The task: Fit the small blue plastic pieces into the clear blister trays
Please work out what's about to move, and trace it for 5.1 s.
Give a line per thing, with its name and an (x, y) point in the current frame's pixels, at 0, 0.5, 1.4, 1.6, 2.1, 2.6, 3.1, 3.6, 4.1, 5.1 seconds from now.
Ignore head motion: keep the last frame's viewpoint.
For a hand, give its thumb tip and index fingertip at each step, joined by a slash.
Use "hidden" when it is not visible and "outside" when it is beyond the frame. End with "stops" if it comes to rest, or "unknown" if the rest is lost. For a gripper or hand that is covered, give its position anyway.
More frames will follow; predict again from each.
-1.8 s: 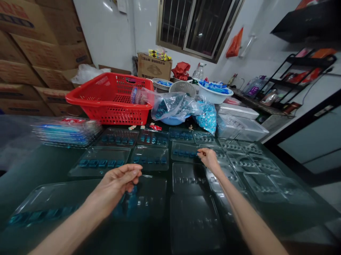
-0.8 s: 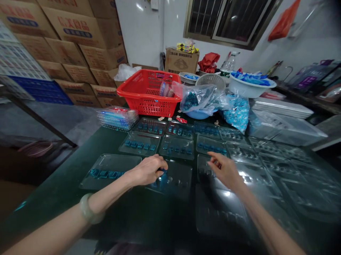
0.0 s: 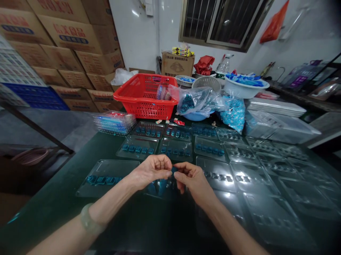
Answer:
small blue plastic piece: (174, 171) (178, 175) (184, 180) (183, 181) (185, 180) (192, 193) (201, 172) stops
left hand: (174, 174)/(173, 170) (178, 175)/(176, 178) (184, 178)/(185, 180) (182, 176)/(180, 177) (183, 176)/(179, 176) (192, 190)/(192, 186) (156, 165)/(157, 163) (162, 189)/(167, 181) (160, 183)/(166, 182) (149, 175)/(154, 172)
right hand: (176, 173)/(172, 168) (178, 180)/(180, 176) (187, 182)/(192, 185) (189, 180)/(191, 186) (189, 184)/(188, 177) (197, 198)/(194, 195) (204, 170)/(202, 169) (205, 173)/(202, 162) (170, 190)/(169, 183) (178, 194)/(171, 190)

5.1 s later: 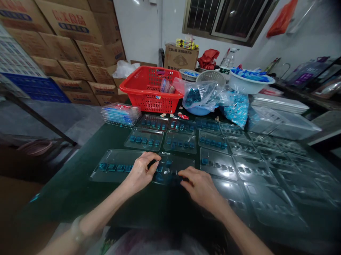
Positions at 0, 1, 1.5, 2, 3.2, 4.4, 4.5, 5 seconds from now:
small blue plastic piece: (178, 178) (184, 178) (194, 183) (201, 183) (211, 162) stops
small blue plastic piece: hidden hidden hidden hidden hidden (177, 187) (178, 188) (186, 184)
left hand: (158, 162)/(162, 160) (186, 178)/(184, 189) (196, 177)/(197, 185) (203, 179)/(203, 187) (170, 180)/(168, 179) (178, 192)/(175, 186) (179, 191)/(176, 185) (183, 182)/(180, 179)
right hand: (185, 180)/(178, 176) (186, 189)/(189, 181) (200, 189)/(196, 183) (205, 188)/(202, 184) (210, 166)/(208, 153) (176, 193)/(186, 192) (177, 192)/(186, 192) (179, 187)/(182, 183)

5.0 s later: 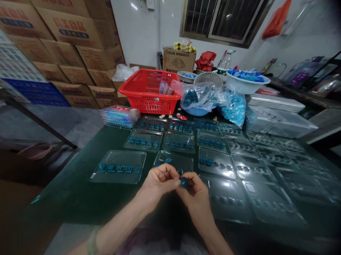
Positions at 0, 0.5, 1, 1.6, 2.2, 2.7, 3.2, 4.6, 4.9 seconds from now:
small blue plastic piece: (183, 182) (179, 180) (176, 180) (203, 176) (216, 161) stops
left hand: (181, 180)/(177, 178) (175, 174)/(174, 185) (175, 175)/(174, 181) (180, 179)/(182, 186) (150, 167)/(151, 163) (159, 168)/(163, 163) (154, 165)/(159, 161) (152, 172)/(156, 169) (153, 174)/(157, 170)
right hand: (177, 185)/(180, 182) (183, 183)/(177, 174) (178, 185)/(173, 176) (208, 178)/(206, 174) (221, 161)/(217, 159) (221, 164)/(219, 154) (182, 182)/(176, 172) (161, 173)/(163, 173) (161, 172)/(160, 178)

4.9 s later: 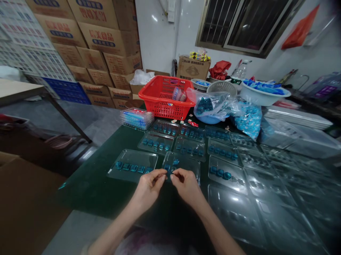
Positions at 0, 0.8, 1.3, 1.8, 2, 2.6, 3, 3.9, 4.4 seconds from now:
small blue plastic piece: (169, 172) (180, 181) (192, 179) (198, 186) (201, 187) (237, 176) (234, 175) (236, 177) (237, 178)
small blue plastic piece: (176, 162) (176, 162) (176, 162) (176, 162) (176, 162) (176, 162) (176, 162) (176, 158) (190, 175)
left hand: (166, 177)/(169, 173) (180, 183)/(178, 185) (190, 179)/(186, 181) (196, 182)/(195, 179) (199, 187)/(196, 179) (191, 179)/(190, 177) (173, 165)/(173, 163) (181, 161)/(180, 161) (193, 168)/(193, 174)
right hand: (173, 176)/(171, 181) (181, 186)/(186, 184) (194, 183)/(193, 179) (199, 192)/(197, 187) (201, 192)/(199, 187) (242, 178)/(237, 171) (238, 178)/(231, 176) (225, 181)/(221, 170) (196, 180)/(193, 171)

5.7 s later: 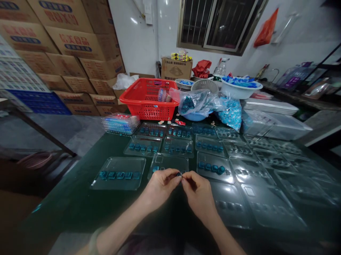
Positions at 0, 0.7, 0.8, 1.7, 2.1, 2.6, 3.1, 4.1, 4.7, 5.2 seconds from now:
small blue plastic piece: (181, 176) (179, 181) (180, 178) (176, 178) (183, 182) (190, 183) (191, 182) (228, 168) (231, 165) (231, 166)
left hand: (182, 177)/(185, 175) (174, 182)/(184, 184) (176, 178)/(184, 183) (172, 173)/(171, 182) (179, 179)/(183, 187) (189, 187)/(193, 194) (192, 182)/(191, 195) (168, 177)/(166, 170) (225, 168)/(227, 168) (225, 168)/(222, 168)
right hand: (184, 180)/(181, 182) (184, 184)/(182, 188) (185, 183)/(183, 186) (179, 189)/(175, 191) (186, 188)/(185, 182) (194, 183)/(189, 184) (192, 186)/(188, 185) (231, 169)/(227, 166) (230, 169)/(226, 168) (230, 168)/(225, 169)

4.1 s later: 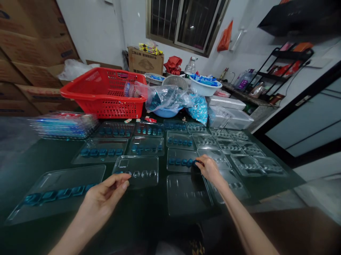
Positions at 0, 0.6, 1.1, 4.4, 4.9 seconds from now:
left hand: (129, 186)/(129, 177) (193, 162)/(195, 162) (193, 162)/(191, 163) unknown
right hand: (198, 162)/(195, 160) (198, 162)/(194, 162) (197, 161)/(194, 162) (227, 191)/(235, 183) (223, 193)/(229, 183)

